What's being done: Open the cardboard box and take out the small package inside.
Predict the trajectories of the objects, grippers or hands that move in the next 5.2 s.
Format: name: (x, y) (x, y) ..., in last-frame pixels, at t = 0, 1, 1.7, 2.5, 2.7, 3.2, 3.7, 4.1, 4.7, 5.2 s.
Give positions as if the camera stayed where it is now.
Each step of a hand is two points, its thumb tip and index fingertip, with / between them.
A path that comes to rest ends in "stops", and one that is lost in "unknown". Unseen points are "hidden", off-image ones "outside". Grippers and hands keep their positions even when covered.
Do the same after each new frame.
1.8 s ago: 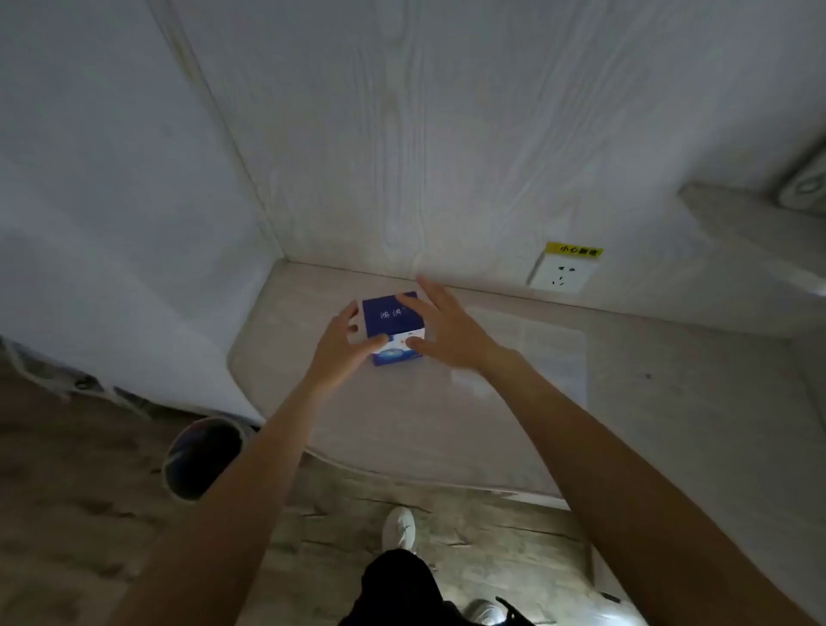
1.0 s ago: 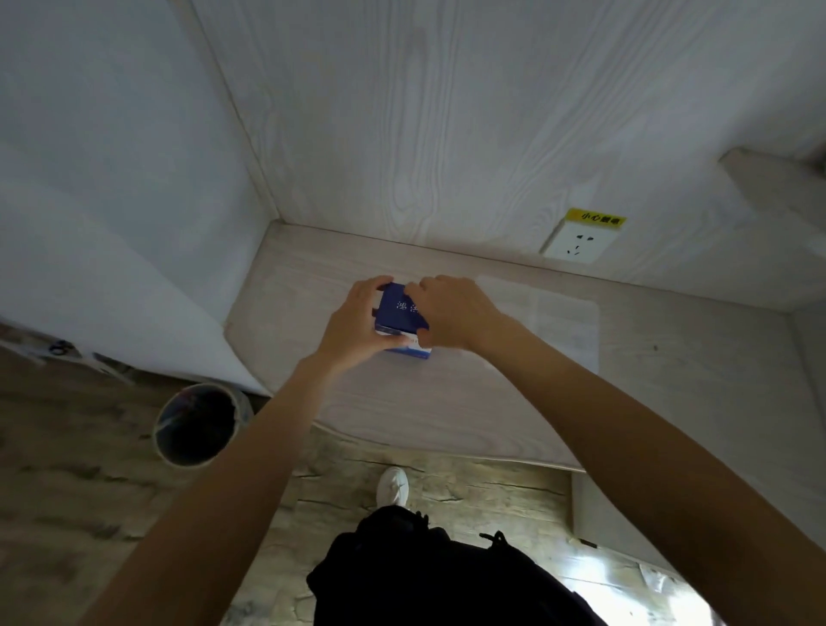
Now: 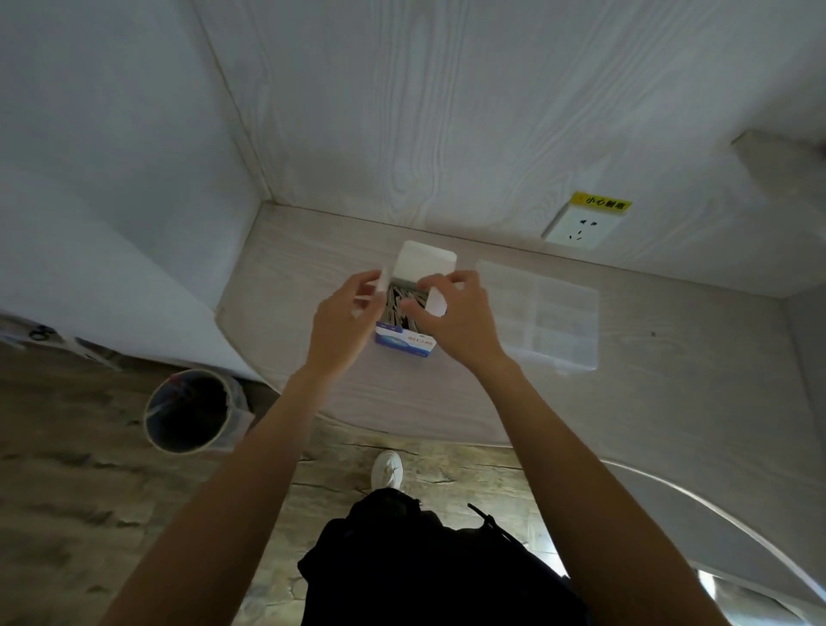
blue and white cardboard box: (408, 315) (382, 318) (382, 318) (382, 318) (384, 321) (387, 322) (388, 324) (390, 324) stops
transparent plastic compartment box: (539, 319) (539, 319) (553, 364) (538, 374) stops
bunch of white and green packets: hidden hidden hidden hidden hidden hidden (396, 289) (398, 289) (439, 285) (506, 297)
left hand: (381, 291)/(376, 272) (490, 341)/(470, 307) (477, 381)/(470, 368) (386, 345)/(353, 278) (385, 336)/(362, 284) (391, 339)/(368, 288) (389, 337)/(364, 286) (393, 337)/(365, 282) (435, 260)/(443, 268) (499, 314)/(510, 300)
right hand: (404, 299)/(418, 281) (534, 372)/(544, 318) (625, 278)/(643, 269) (407, 283)/(406, 282) (390, 297)/(397, 299) (389, 288)/(387, 298) (390, 291)/(388, 270) (396, 306)/(394, 265) (438, 277)/(433, 263) (534, 296)/(542, 298)

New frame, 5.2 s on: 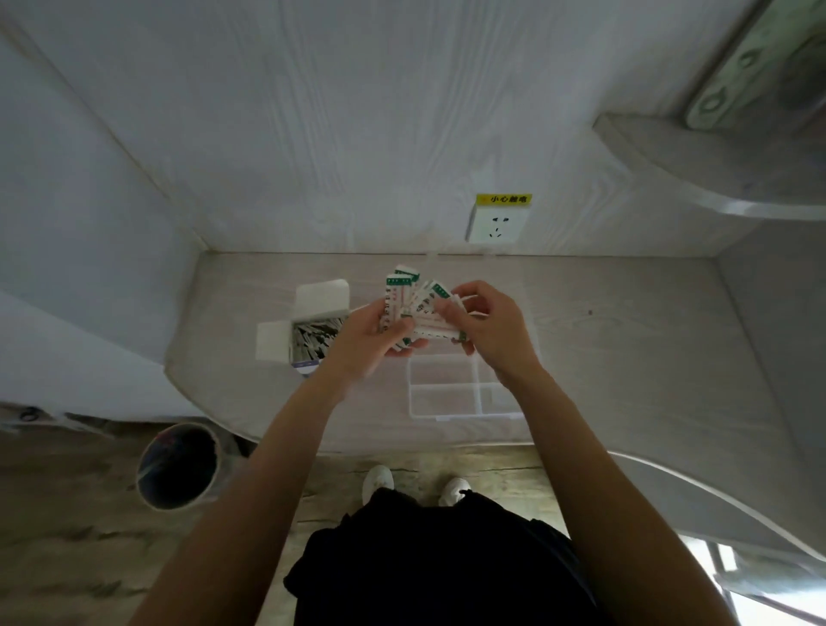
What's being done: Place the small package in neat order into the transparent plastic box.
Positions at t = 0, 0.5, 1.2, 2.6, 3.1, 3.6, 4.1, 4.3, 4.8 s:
bunch of white and green packets: (413, 305) (446, 341) (365, 313) (404, 327) (367, 305) (370, 313) (400, 324) (408, 324) (392, 322)
white and green packet: (436, 329) (492, 362) (469, 342) hidden (442, 349) hidden hidden hidden hidden
white and green packet: hidden (461, 338) (380, 313) (432, 354) (464, 319) (429, 348) hidden hidden hidden
white and green packet: hidden hidden hidden (417, 335) (383, 311) (390, 321) (417, 334) (444, 332) (445, 335)
left hand: (410, 322)/(418, 306) (461, 366)/(456, 345) (371, 325)/(374, 309) (420, 344)/(414, 327) (379, 312)/(377, 301) (387, 325)/(383, 312) (410, 335)/(411, 326) (425, 329)/(427, 324) (392, 318)/(409, 318)
right hand: (437, 299)/(448, 300) (487, 362)/(498, 330) (469, 340)/(470, 333) (428, 337)/(428, 320) (474, 308)/(471, 307) (449, 332)/(447, 341) (445, 289)/(420, 325) (441, 303)/(433, 329) (455, 327)/(461, 322)

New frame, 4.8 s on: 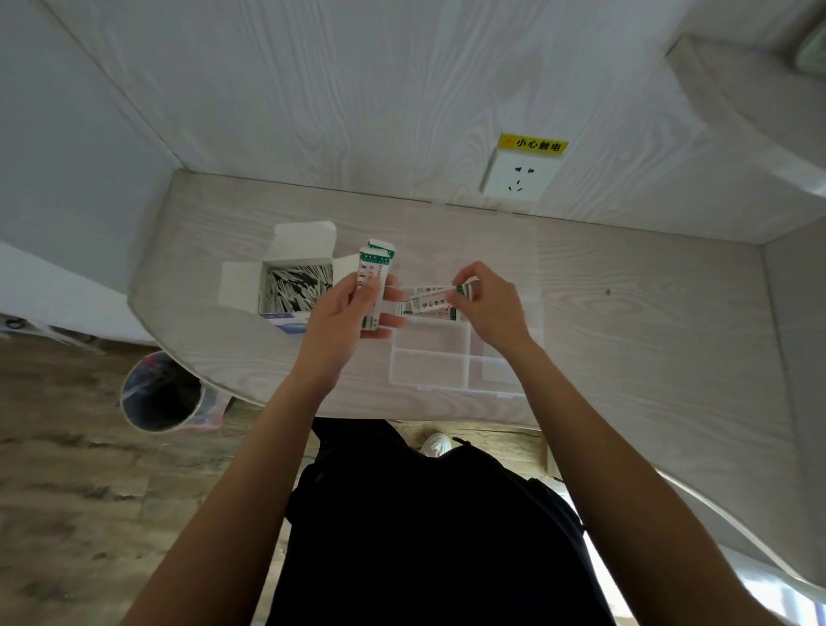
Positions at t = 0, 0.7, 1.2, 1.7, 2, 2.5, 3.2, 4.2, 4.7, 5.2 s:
bunch of white and green packets: (373, 280) (363, 281) (442, 311) (455, 317) (453, 300) (401, 259) (405, 269) (443, 309) stops
white and green packet: (436, 298) (423, 310) hidden hidden hidden (428, 311) hidden hidden hidden hidden
pair of white and green packets: hidden hidden hidden (456, 320) (461, 310) (435, 294) (435, 305) hidden hidden hidden
left hand: (373, 275)/(394, 277) (354, 280)/(378, 279) (437, 301)/(444, 305) (433, 297)/(445, 307) (424, 286)/(431, 291) (389, 266)/(392, 275) (389, 277)/(394, 280) (423, 315)/(428, 306) (421, 308)/(413, 301) (421, 308)/(418, 306)
right hand: (449, 290)/(456, 286) (440, 285)/(438, 288) (458, 300)/(465, 281) (473, 307)/(479, 305) (480, 301)/(483, 304) (454, 283)/(460, 286) (455, 287)/(464, 292) (475, 302)/(474, 294) (476, 298)/(473, 294) (472, 300)/(463, 293)

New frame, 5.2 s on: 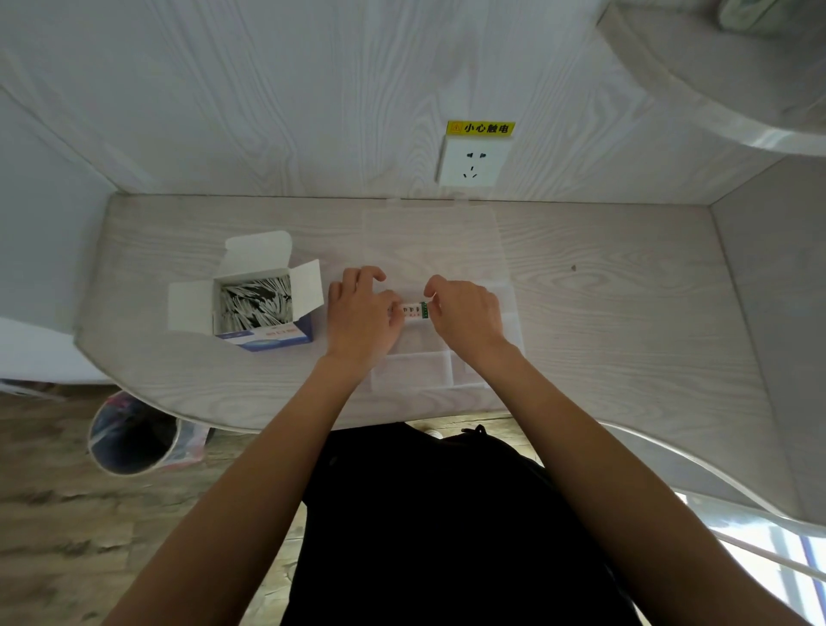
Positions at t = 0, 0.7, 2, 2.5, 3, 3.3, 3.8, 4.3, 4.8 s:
blue and white cardboard box: (261, 310) (261, 310) (261, 310) (259, 310) (284, 312) (272, 309) (276, 304) (283, 304) (280, 298)
bunch of white and green packets: (410, 310) (408, 311) (429, 310) stops
second bunch of white and green packets: hidden hidden hidden hidden hidden hidden (269, 269) (275, 259) (344, 258)
left hand: (391, 307)/(388, 306) (390, 308)/(383, 306) (426, 317)/(423, 288) (259, 341)/(214, 278) (305, 328)/(249, 297) (293, 320)/(239, 305) (294, 316)/(237, 299) (292, 312)/(232, 282) (324, 238)/(336, 218)
right hand: (442, 293)/(431, 287) (438, 297)/(428, 287) (471, 306)/(468, 290) (297, 297)/(292, 280) (291, 276)/(295, 280) (266, 261)/(274, 262) (279, 258)/(257, 262) (285, 254)/(290, 251) (352, 245)/(350, 238)

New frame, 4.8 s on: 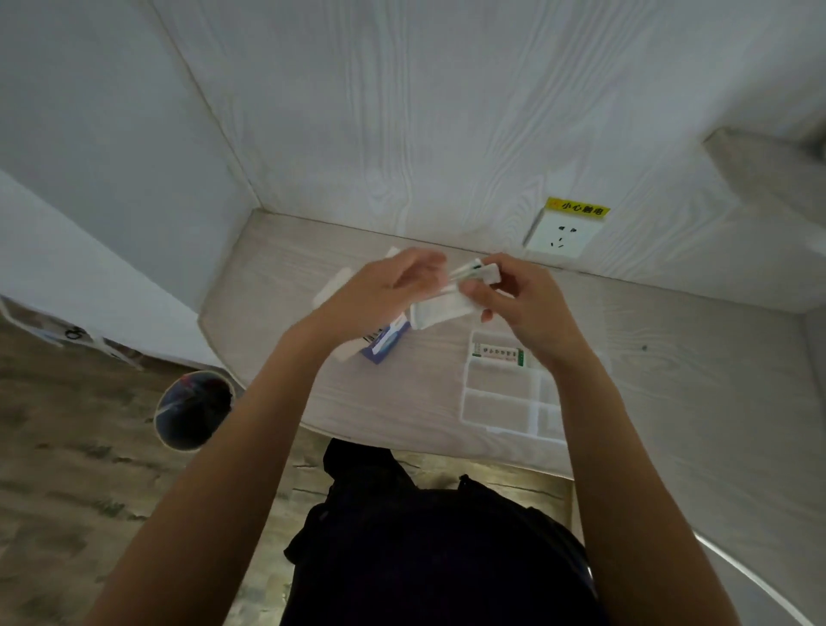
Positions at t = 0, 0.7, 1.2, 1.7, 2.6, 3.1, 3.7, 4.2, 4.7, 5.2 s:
second bunch of white and green packets: (453, 294) (523, 360) (520, 353) (466, 326) (448, 341) (447, 343) (451, 349) (492, 379) (494, 371) (455, 345)
white and green packet: hidden hidden hidden (550, 360) (487, 380) (486, 381) (495, 386) stops
white and green packet: hidden hidden hidden hidden hidden hidden hidden hidden (502, 381) (517, 359)
left hand: (443, 275)/(452, 261) (525, 363)/(532, 363) (519, 353)/(525, 358) (470, 327)/(481, 335) (448, 342)/(462, 346) (446, 347)/(460, 351) (450, 353)/(464, 357) (489, 370)/(500, 376) (488, 366)/(498, 372) (454, 346)/(472, 355)
right hand: (461, 285)/(463, 279) (538, 364)/(540, 365) (552, 353)/(538, 363) (554, 365)/(567, 355) (510, 370)/(485, 352) (514, 372)/(469, 347) (518, 361)/(508, 350) (507, 375)/(516, 366) (517, 374)/(516, 369) (538, 356)/(532, 357)

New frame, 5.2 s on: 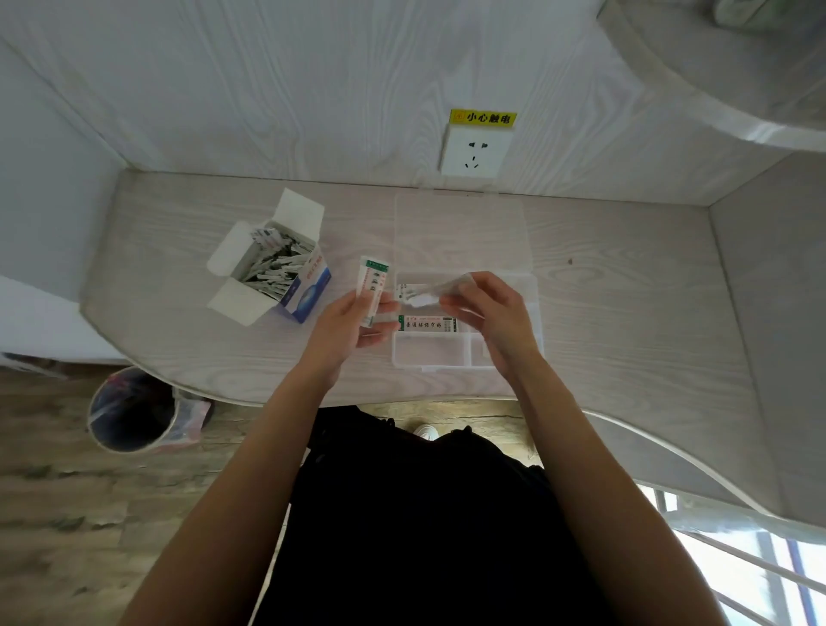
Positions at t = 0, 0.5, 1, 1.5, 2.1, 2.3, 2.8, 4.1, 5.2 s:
second bunch of white and green packets: (372, 289) (360, 305) (366, 299) (368, 298) (367, 303) (369, 304) (375, 307) (430, 314) (429, 319)
white and green packet: (436, 292) (427, 307) (425, 320) (430, 316) (418, 321) (416, 322) (415, 323) hidden hidden
left hand: (371, 291)/(392, 296) (357, 305)/(364, 302) (361, 299)/(371, 296) (364, 300)/(374, 298) (365, 304)/(374, 304) (364, 305)/(375, 304) (377, 310)/(385, 315) (423, 317)/(424, 293) (418, 318)/(408, 303)
right hand: (457, 285)/(451, 286) (432, 312)/(437, 306) (429, 322)/(433, 317) (448, 309)/(442, 299) (428, 313)/(428, 306) (420, 311)/(414, 304) (420, 309)/(421, 307) (478, 307)/(463, 302) (439, 314)/(447, 302)

